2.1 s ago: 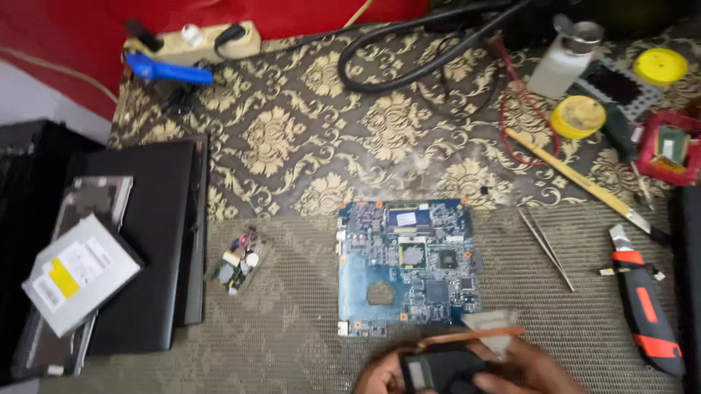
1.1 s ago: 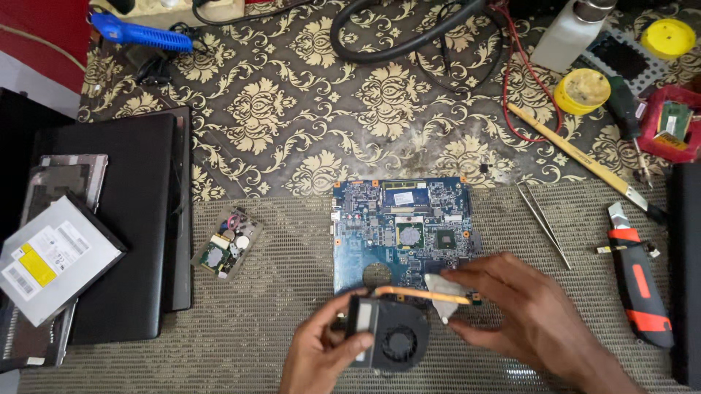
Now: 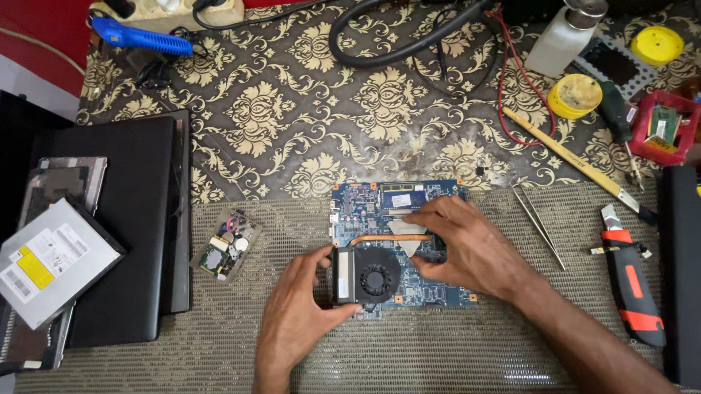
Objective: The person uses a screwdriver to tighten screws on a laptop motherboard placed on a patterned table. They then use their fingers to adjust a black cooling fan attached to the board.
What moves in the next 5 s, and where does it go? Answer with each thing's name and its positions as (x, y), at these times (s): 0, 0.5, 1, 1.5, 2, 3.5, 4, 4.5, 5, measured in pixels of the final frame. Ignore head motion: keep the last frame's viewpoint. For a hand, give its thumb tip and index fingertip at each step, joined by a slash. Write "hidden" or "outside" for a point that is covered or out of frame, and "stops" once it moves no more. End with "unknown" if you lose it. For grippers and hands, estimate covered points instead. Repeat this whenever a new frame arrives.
green-handled screwdriver: (622, 131) (622, 131) (622, 131) (633, 130) (679, 78) (483, 213) (453, 220) (415, 250) (455, 236)
left hand: (359, 311)/(330, 247) (358, 309)/(327, 241) (355, 305)/(344, 239) (345, 307)/(338, 240) (349, 310)/(338, 237) (357, 314)/(348, 240) stops
right hand: (414, 262)/(406, 219) (432, 252)/(424, 209) (616, 215)/(624, 183) (612, 137)/(629, 126) (659, 97)/(644, 109) (447, 225)/(554, 163) (429, 240)/(501, 175) (409, 257)/(431, 210) (427, 257)/(424, 213)

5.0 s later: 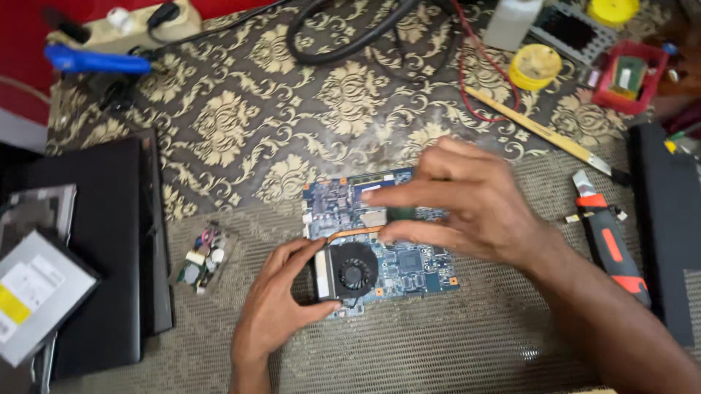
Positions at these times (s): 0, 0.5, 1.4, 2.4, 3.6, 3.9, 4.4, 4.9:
green-handled screwdriver: (399, 217) (407, 223) (382, 227) (418, 159) (421, 184) (412, 187) (413, 192) (408, 187)
right hand: (384, 243)/(373, 199) (393, 254)/(372, 201) (375, 259)/(356, 200) (402, 175)/(412, 118) (404, 197)/(397, 164) (402, 210)/(389, 159) (405, 208)/(393, 162) (418, 196)/(390, 144)

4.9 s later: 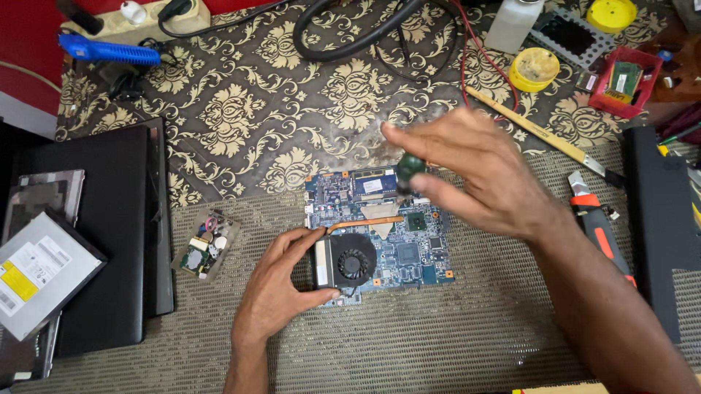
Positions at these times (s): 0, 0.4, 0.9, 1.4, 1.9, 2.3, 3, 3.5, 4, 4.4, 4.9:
green-handled screwdriver: (407, 174) (411, 171) (404, 159) (394, 161) (354, 192) (349, 181) (355, 185) (360, 188) (358, 191) (366, 182) (363, 186)
right hand: (417, 185)/(392, 134) (402, 185)/(396, 147) (388, 176)/(410, 116) (376, 179)/(396, 123) (349, 203)/(334, 174) (352, 211)/(321, 143) (347, 207)/(330, 165) (347, 206)/(332, 176) (364, 190)/(329, 165) (354, 204)/(336, 164) (352, 202)/(331, 167)

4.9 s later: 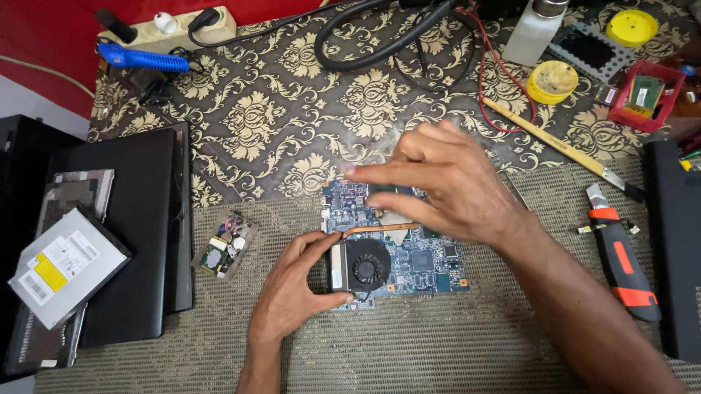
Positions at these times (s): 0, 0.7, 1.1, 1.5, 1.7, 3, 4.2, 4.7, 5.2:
green-handled screwdriver: (383, 192) (377, 190) (379, 188) (374, 191) (373, 193) (467, 163) (427, 184) (427, 190) (418, 186)
right hand: (372, 206)/(353, 172) (382, 191)/(352, 157) (367, 202)/(356, 170) (368, 205)/(344, 171) (359, 207)/(347, 181) (457, 168)/(490, 110) (420, 198)/(417, 156) (417, 201)/(408, 168) (423, 190)/(405, 157)

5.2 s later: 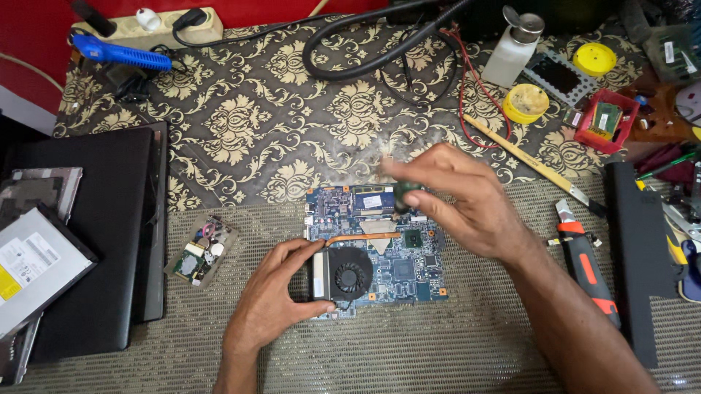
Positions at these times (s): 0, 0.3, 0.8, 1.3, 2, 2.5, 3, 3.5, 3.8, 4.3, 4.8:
green-handled screwdriver: (404, 196) (408, 192) (412, 194) (410, 193) (402, 189) (442, 192) (431, 205) (388, 245) (387, 240) (392, 238) (400, 235)
right hand: (408, 199)/(392, 167) (409, 200)/(394, 181) (408, 204)/(386, 176) (402, 203)/(390, 189) (392, 199)/(385, 185) (431, 198)/(457, 155) (429, 206)/(444, 171) (400, 249)/(375, 223) (398, 243)/(378, 213) (398, 246)/(375, 208) (413, 239)/(384, 206)

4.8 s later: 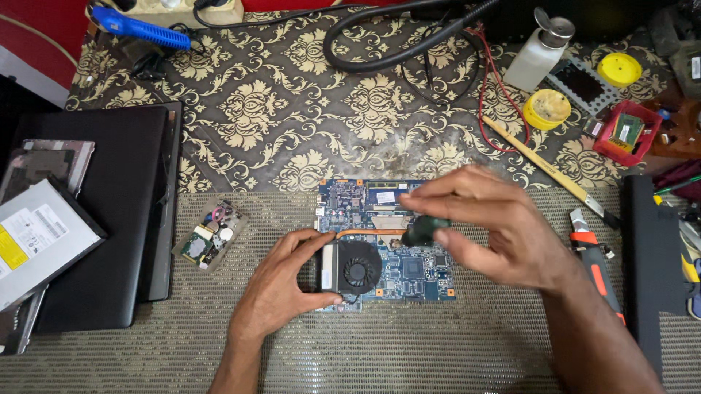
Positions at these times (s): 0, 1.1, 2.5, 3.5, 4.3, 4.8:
green-handled screwdriver: (422, 231) (416, 226) (413, 234) (420, 102) (433, 189) (417, 218)
right hand: (435, 236)/(407, 201) (413, 248)/(406, 213) (407, 246)/(406, 218) (415, 116)/(427, 104) (419, 209)/(450, 141) (404, 244)/(420, 180)

